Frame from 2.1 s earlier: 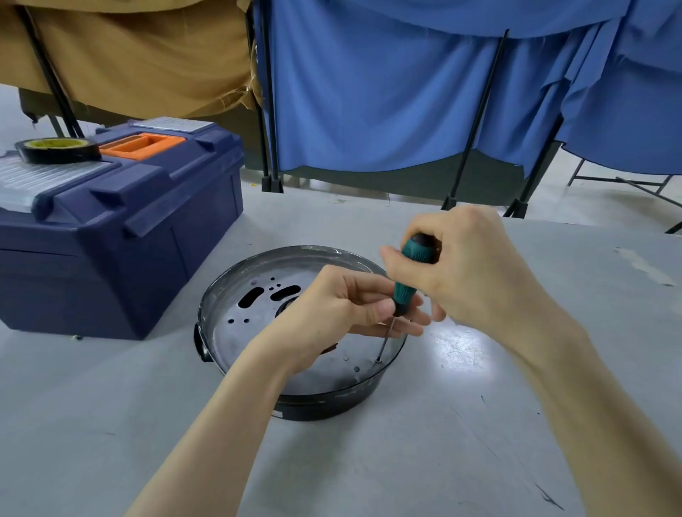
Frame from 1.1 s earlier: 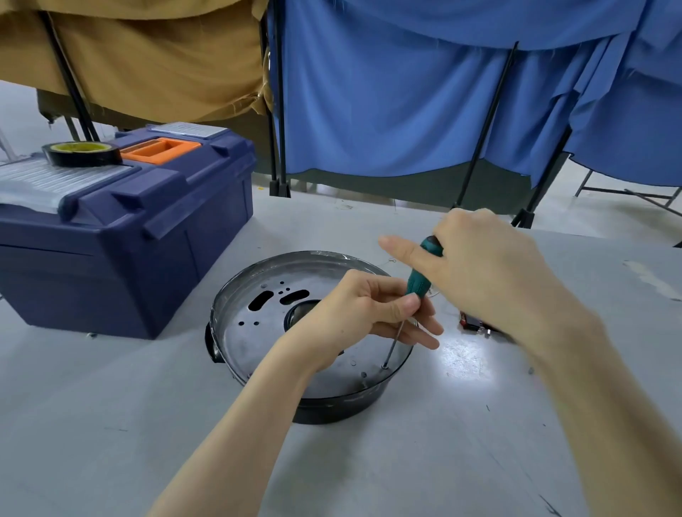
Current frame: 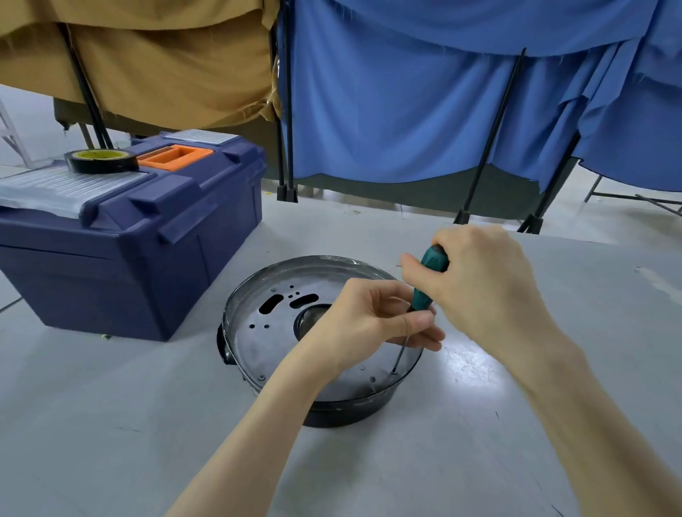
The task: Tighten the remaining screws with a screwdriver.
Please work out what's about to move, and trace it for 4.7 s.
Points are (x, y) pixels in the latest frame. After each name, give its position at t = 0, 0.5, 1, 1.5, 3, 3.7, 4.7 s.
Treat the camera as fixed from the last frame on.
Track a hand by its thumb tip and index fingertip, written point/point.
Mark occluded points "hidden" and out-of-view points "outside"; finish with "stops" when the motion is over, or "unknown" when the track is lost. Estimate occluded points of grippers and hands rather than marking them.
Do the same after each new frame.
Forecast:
teal-handled screwdriver: (420, 301) (421, 302) (414, 301) (411, 300) (508, 297) (451, 361) (559, 351)
round black cooker base with metal plate: (322, 338) (322, 338) (322, 338) (322, 338) (326, 334) (328, 367) (357, 383)
left hand: (423, 313)/(425, 310) (422, 314)/(435, 310) (412, 311)/(428, 311) (403, 311)/(419, 313) (401, 368)/(396, 359) (404, 360)/(396, 316) (433, 395)/(426, 370)
right hand: (401, 252)/(449, 277) (403, 256)/(441, 278) (397, 260)/(422, 272) (390, 272)/(403, 271) (489, 241)/(487, 258) (430, 368)/(459, 385) (539, 371)/(556, 361)

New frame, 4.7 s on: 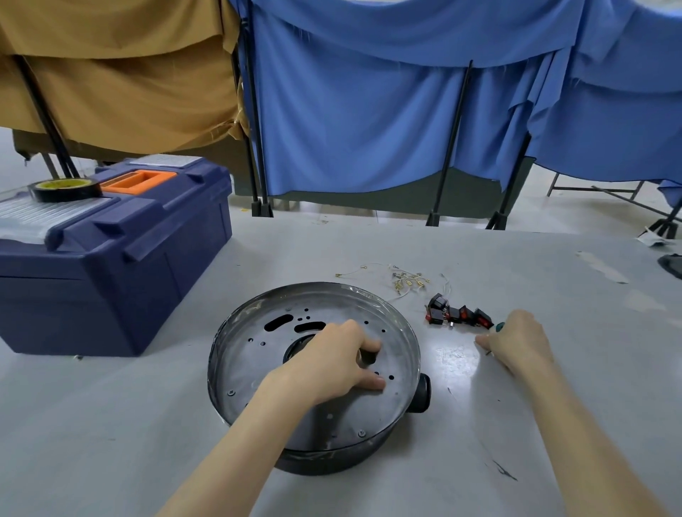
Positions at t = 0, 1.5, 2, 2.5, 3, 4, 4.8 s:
teal-handled screwdriver: (503, 330) (433, 314) (424, 307) (428, 313) (432, 318) (434, 322) (452, 336)
small silver threaded fastener: hidden (380, 278) (381, 299) hidden hidden hidden hidden
left hand: (387, 379)/(379, 357) (391, 289)/(391, 281) (371, 311)/(377, 307) (374, 317)/(383, 315) (374, 319)/(385, 319) (378, 324)/(385, 324) (418, 327)/(388, 352)
right hand: (488, 350)/(501, 340) (383, 286)/(382, 279) (390, 304)/(391, 309) (393, 309)/(392, 320) (397, 309)/(398, 321) (391, 310)/(400, 322) (394, 303)/(405, 323)

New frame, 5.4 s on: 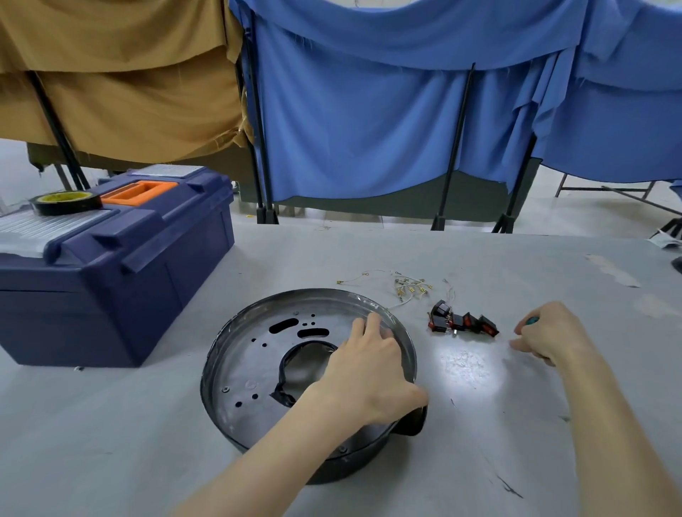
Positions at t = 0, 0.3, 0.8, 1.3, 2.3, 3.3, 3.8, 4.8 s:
teal-handled screwdriver: (535, 326) (491, 329) (468, 328) (457, 339) (385, 309) (398, 292) (385, 298) (418, 390)
round black cooker base with metal plate: (309, 382) (308, 375) (304, 366) (302, 363) (288, 295) (286, 300) (289, 299) (283, 334)
left hand: (421, 380)/(391, 353) (418, 386)/(393, 349) (401, 389)/(386, 349) (381, 375)/(395, 351) (296, 216)/(307, 231) (306, 226)/(316, 236) (306, 226)/(316, 237) (362, 337)/(352, 341)
right hand: (524, 347)/(523, 343) (476, 346)/(467, 339) (455, 337)/(456, 334) (424, 334)/(429, 339) (361, 258)/(362, 251) (356, 232)/(353, 241) (355, 238)/(355, 240) (382, 349)/(371, 349)

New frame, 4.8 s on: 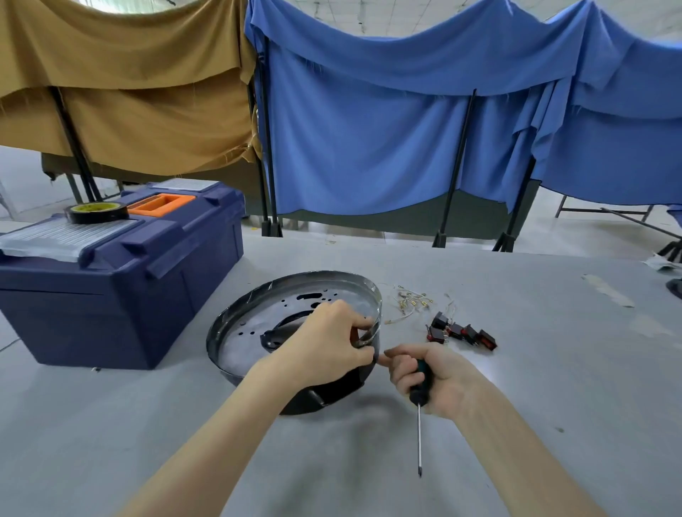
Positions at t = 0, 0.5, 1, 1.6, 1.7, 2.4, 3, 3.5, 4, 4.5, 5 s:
teal-handled screwdriver: (420, 398) (414, 420) (432, 412) (436, 309) (431, 305) (406, 305) (372, 303) (376, 302) (379, 303) (362, 304) (379, 304)
round black cooker base with metal plate: (294, 340) (301, 355) stops
left hand: (368, 346)/(358, 349) (359, 394)/(381, 355) (364, 399)/(379, 360) (370, 369)/(379, 357) (371, 372)/(377, 356) (373, 374)/(376, 357) (395, 316)/(384, 313) (396, 315)/(388, 307) (379, 310)/(392, 307) (369, 311)/(382, 308) (375, 315)/(391, 316)
right hand: (386, 358)/(375, 358) (380, 379)/(386, 372) (394, 373)/(404, 366) (458, 253)/(462, 272) (453, 246)/(456, 268) (416, 240)/(418, 272) (351, 263)/(357, 273) (366, 271)/(370, 257) (362, 276)/(360, 255) (352, 277)/(344, 261) (362, 278)/(355, 251)

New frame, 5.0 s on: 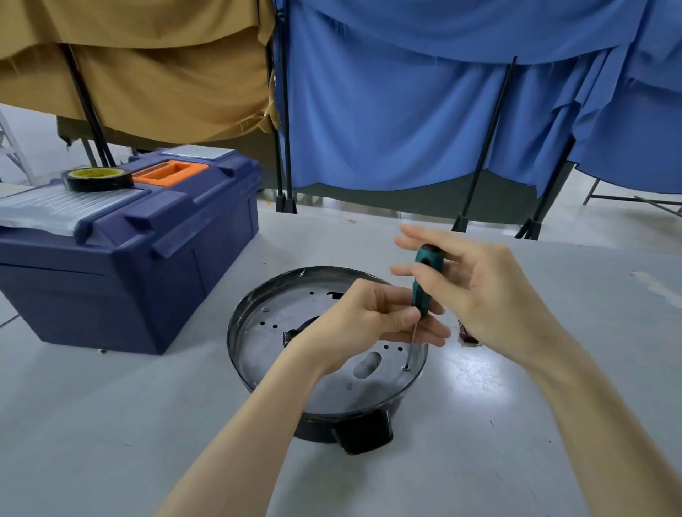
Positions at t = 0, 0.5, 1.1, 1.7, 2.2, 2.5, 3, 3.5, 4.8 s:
teal-handled screwdriver: (421, 301) (427, 304) (415, 299) (425, 302) (416, 300) (430, 306) (427, 298) (443, 302) (417, 298)
left hand: (413, 312)/(432, 314) (425, 318)/(435, 318) (417, 317)/(429, 309) (429, 319)/(421, 306) (431, 315)/(430, 310) (422, 315)/(440, 319) (427, 309)/(436, 310) (440, 318)/(446, 303) (420, 311)/(420, 302)
right hand: (406, 270)/(397, 237) (410, 272)/(397, 252) (404, 277)/(407, 251) (390, 260)/(432, 274) (398, 255)/(416, 258) (412, 258)/(398, 242) (410, 258)/(411, 258) (420, 250)/(417, 240) (408, 259)/(404, 242)

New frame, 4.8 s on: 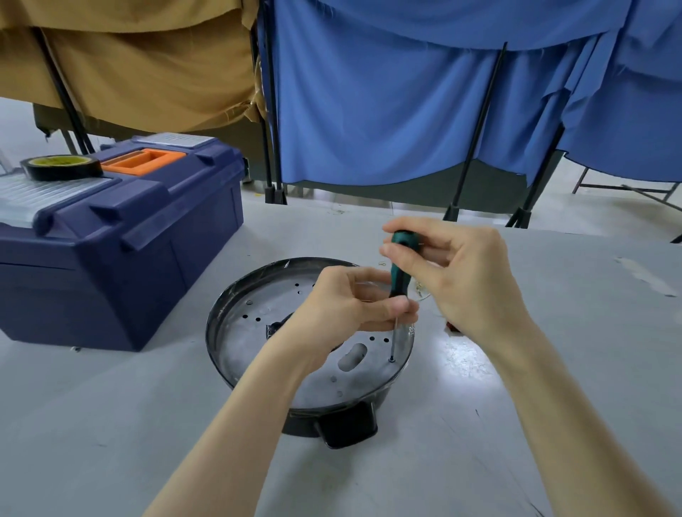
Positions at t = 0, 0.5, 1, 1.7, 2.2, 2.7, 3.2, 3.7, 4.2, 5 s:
teal-handled screwdriver: (400, 288) (412, 292) (401, 288) (404, 291) (419, 293) (405, 287) (392, 288) (399, 290) (404, 295) (424, 298)
left hand: (403, 302)/(404, 292) (413, 312)/(418, 300) (410, 301)/(409, 301) (400, 298)/(418, 298) (420, 311)/(427, 300) (404, 297)/(413, 295) (396, 300)/(405, 299) (398, 301)/(415, 308) (406, 306)/(424, 308) (411, 329)/(425, 315)
right hand: (389, 247)/(385, 230) (389, 244)/(400, 248) (381, 240)/(398, 248) (367, 239)/(414, 281) (449, 185)/(424, 241) (391, 254)/(397, 250) (377, 254)/(380, 237) (386, 251)/(380, 250) (373, 262)/(367, 253) (400, 220)/(432, 278)

